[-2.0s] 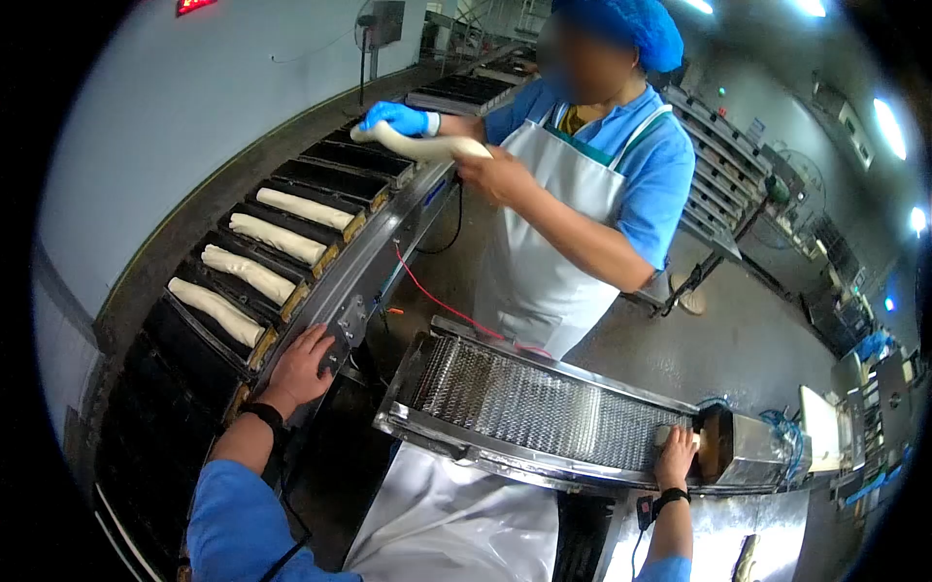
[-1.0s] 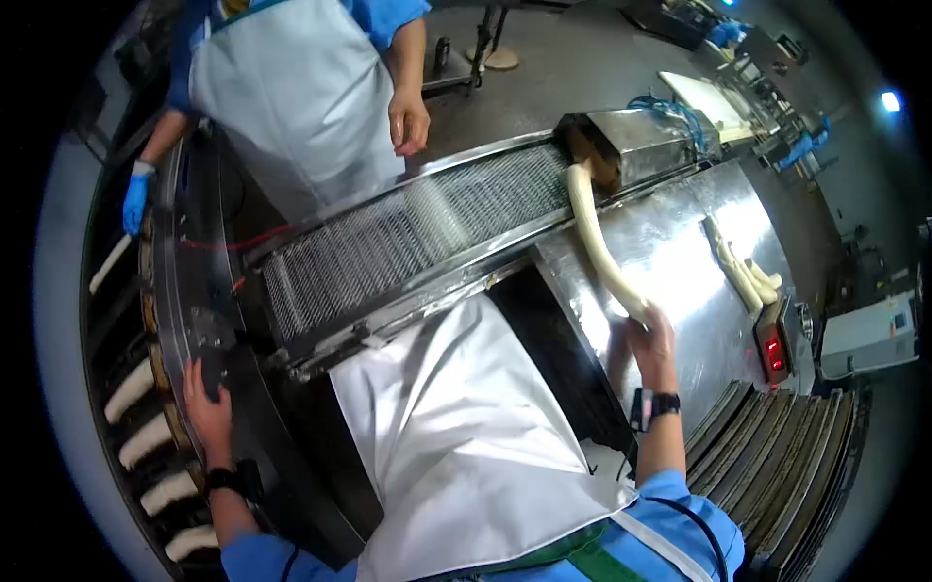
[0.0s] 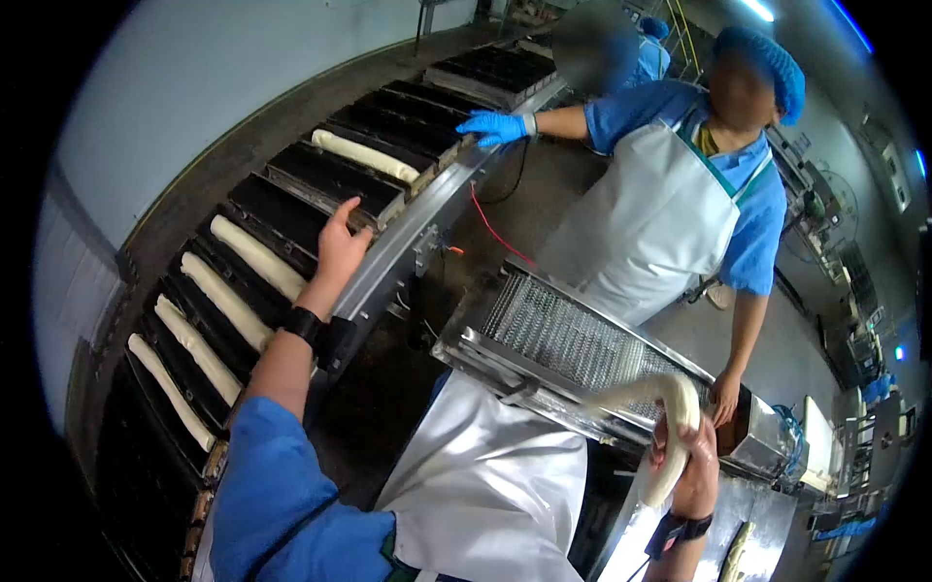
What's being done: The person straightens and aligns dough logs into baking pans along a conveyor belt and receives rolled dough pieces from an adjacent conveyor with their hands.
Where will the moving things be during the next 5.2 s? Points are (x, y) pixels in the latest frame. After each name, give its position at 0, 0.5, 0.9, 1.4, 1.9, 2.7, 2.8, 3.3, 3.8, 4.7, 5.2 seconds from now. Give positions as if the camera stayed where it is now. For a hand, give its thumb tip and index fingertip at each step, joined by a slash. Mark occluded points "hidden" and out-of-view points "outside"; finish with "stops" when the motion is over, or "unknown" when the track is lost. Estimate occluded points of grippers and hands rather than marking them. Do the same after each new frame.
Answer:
dough log: (676, 396) (319, 183) (307, 190) (307, 176) stops
dough log: hidden hidden hidden hidden hidden (705, 401) (705, 401) (704, 386) (693, 353) (400, 143) (400, 143)
black multi-slot baking pan: (371, 157) (358, 159) (368, 157) (391, 147) (410, 139) (424, 127) (422, 124) (392, 123) (407, 130) (404, 136) (445, 143)
left hand: (368, 229)/(356, 200) (347, 174)/(330, 169) (371, 174)/(330, 190) (394, 206)/(374, 166) (393, 200)/(391, 171) (403, 185)/(400, 159) (401, 181)/(398, 155) (373, 175)/(370, 153) (402, 193)/(389, 186) (382, 197)/(375, 187) (412, 202)/(391, 194)
right hand: (683, 432)/(675, 407) (540, 351)/(515, 290) (651, 423)/(645, 406) (661, 453)/(682, 455) (681, 444)/(698, 429) (694, 431)/(714, 413) (693, 429)/(713, 408) (685, 388)/(689, 374) (688, 334)/(693, 329) (678, 433)/(678, 417) (691, 478)/(691, 464)

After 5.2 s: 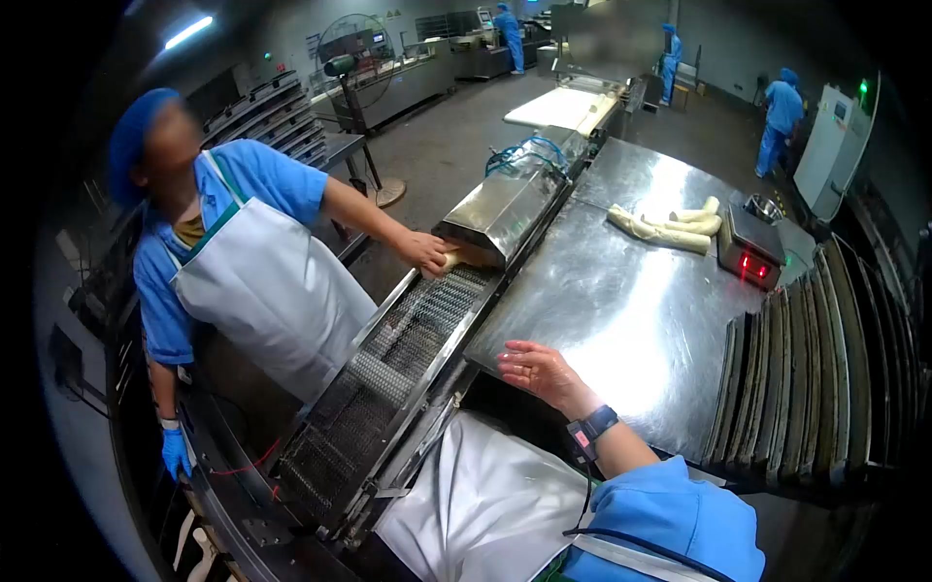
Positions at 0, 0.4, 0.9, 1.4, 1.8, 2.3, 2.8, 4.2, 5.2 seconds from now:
dough log: (204, 553) (204, 553) (204, 553) outside outside hidden hidden hidden hidden
dough log: hidden hidden hidden hidden hidden (436, 278) (439, 287) (415, 319) (546, 320)
black multi-slot baking pan: (197, 546) (197, 543) outside outside outside outside outside outside hidden
left hand: (250, 573)/outside (255, 572)/outside outside (207, 556)/(210, 568) outside (256, 552)/(238, 528) (258, 554)/(240, 539) stops
right hand: (524, 353)/(511, 343) (520, 362)/(506, 353) (503, 354)/(489, 351) (454, 373)/(442, 371) (452, 376)/(442, 373) (442, 348)/(441, 340) (447, 317)/(445, 281) (417, 373)/(401, 352) (547, 332)/(541, 300)

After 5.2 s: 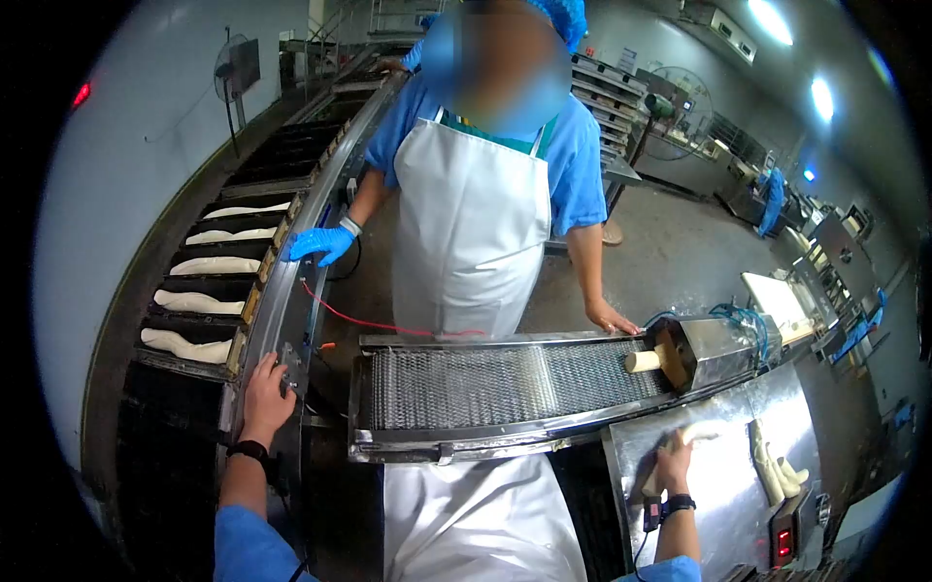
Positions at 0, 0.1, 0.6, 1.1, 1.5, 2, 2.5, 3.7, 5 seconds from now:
dough log: (676, 448) (669, 437) (674, 451) (670, 456) (665, 455) (600, 293) (234, 239) stops
dough log: hidden hidden hidden hidden hidden hidden (492, 293) (592, 311) (490, 322)
black multi-slot baking pan: (284, 153) (284, 153) (284, 153) (284, 153) (284, 153) (284, 153) (284, 153) (255, 140) (166, 175)
right hand: (662, 453)/(677, 429) (649, 450)/(665, 422) (660, 483)/(675, 473) (680, 459)/(659, 470) (664, 458)/(654, 468) (589, 318)/(564, 305) (408, 323)/(377, 279) (558, 328)/(558, 308) (447, 331)/(449, 310)

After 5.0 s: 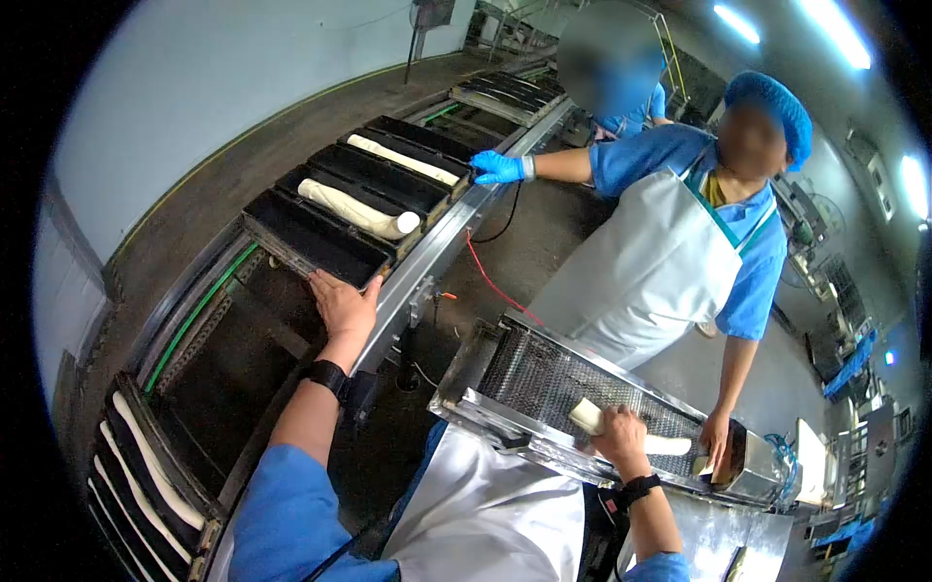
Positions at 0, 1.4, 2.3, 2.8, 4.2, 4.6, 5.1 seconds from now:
dough log: (357, 211) (357, 211) (357, 211) (357, 211) (205, 355) (225, 328) (285, 285)
dough log: (629, 435) (327, 247) (266, 273) (225, 309) (212, 332) stops
black multi-slot baking pan: (367, 196) (393, 193) (287, 245) stops
left hand: (377, 276)/(315, 270) (397, 291)/(337, 276) (301, 240)/(261, 249) (247, 256)/(211, 245) (230, 363)/(215, 350) (245, 345)/(228, 329) (290, 305)/(276, 288)
right hand: (596, 436)/(606, 416) (728, 491)/(726, 474) (703, 507)/(699, 490) (693, 499)/(688, 488) (684, 461)/(701, 454) (688, 458)/(708, 447) (689, 460)/(709, 444)

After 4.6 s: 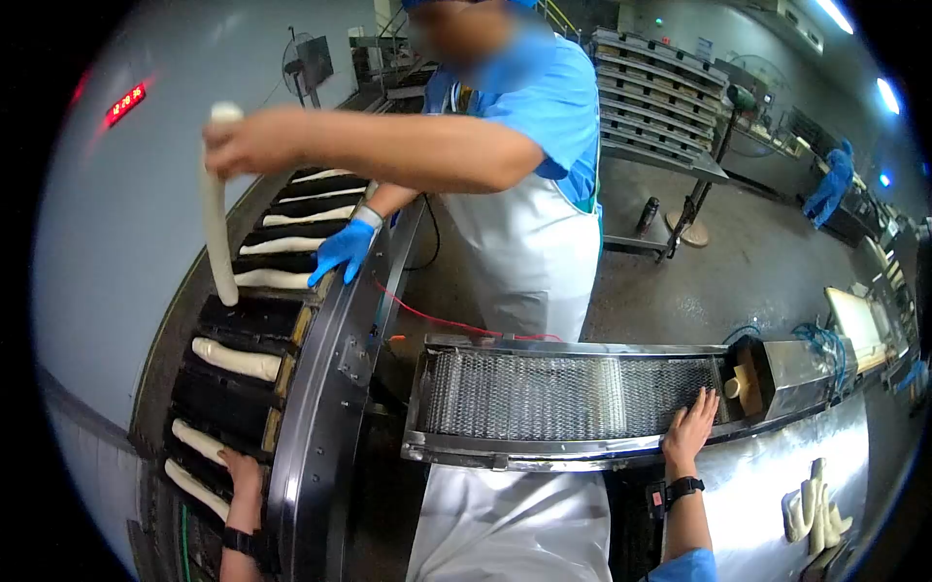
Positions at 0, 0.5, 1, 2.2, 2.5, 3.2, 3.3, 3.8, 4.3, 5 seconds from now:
dough log: (208, 447) (222, 397) (214, 380) (160, 461) outside outside outside outside hidden hidden
dough log: (734, 387) (734, 387) (701, 388) (234, 368) (220, 422) (199, 498) (180, 577) (180, 577) hidden hidden
left hand: (242, 455)/(228, 448) (257, 412)/(245, 404) (267, 394)/(260, 396) (252, 431)/(230, 421) (233, 450)/(203, 432) (213, 456)/(189, 442) (231, 442)/(193, 401) (281, 459)/(231, 362) (360, 449)/(378, 203) (240, 418)/(225, 331)
right hand: (685, 411)/(705, 390) (686, 413)/(703, 386) (683, 402)/(686, 376) outside/(382, 394) (677, 479)/(673, 387) (738, 493)/(746, 402) (720, 493)/(726, 400) (753, 489)/(772, 391) (607, 510)/(608, 210) (755, 492)/(781, 398)

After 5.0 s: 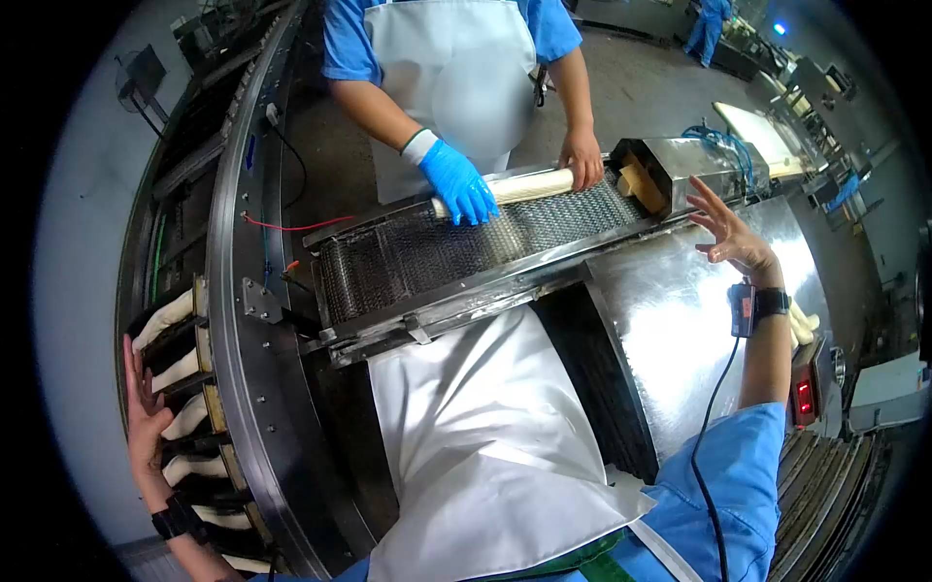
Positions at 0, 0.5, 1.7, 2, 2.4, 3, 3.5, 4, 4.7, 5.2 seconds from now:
dough log: (626, 185) (626, 185) (570, 193) (557, 198) (536, 209) (295, 108) (150, 287) stops
black multi-slot baking pan: (197, 131) (197, 131) (197, 131) (197, 131) (197, 131) (134, 279) (138, 265) (142, 262) (144, 254) (142, 262)
left hand: (174, 410)/(130, 337) (282, 395)/(257, 329) (210, 301)/(181, 312) (207, 298)/(175, 314) (205, 303)/(174, 323) (195, 307)/(168, 346) (199, 303)/(169, 342) (203, 309)/(176, 354) (203, 298)/(173, 341) (206, 298)/(173, 342)
right hand: (707, 266)/(695, 177) (623, 313)/(621, 258) (540, 218)/(536, 189) (514, 220)/(511, 198) (485, 263)/(476, 232) (233, 19)/outside (336, 170)/outside (440, 185)/(485, 23) (442, 231)/(466, 112) (559, 107)/(648, 42)

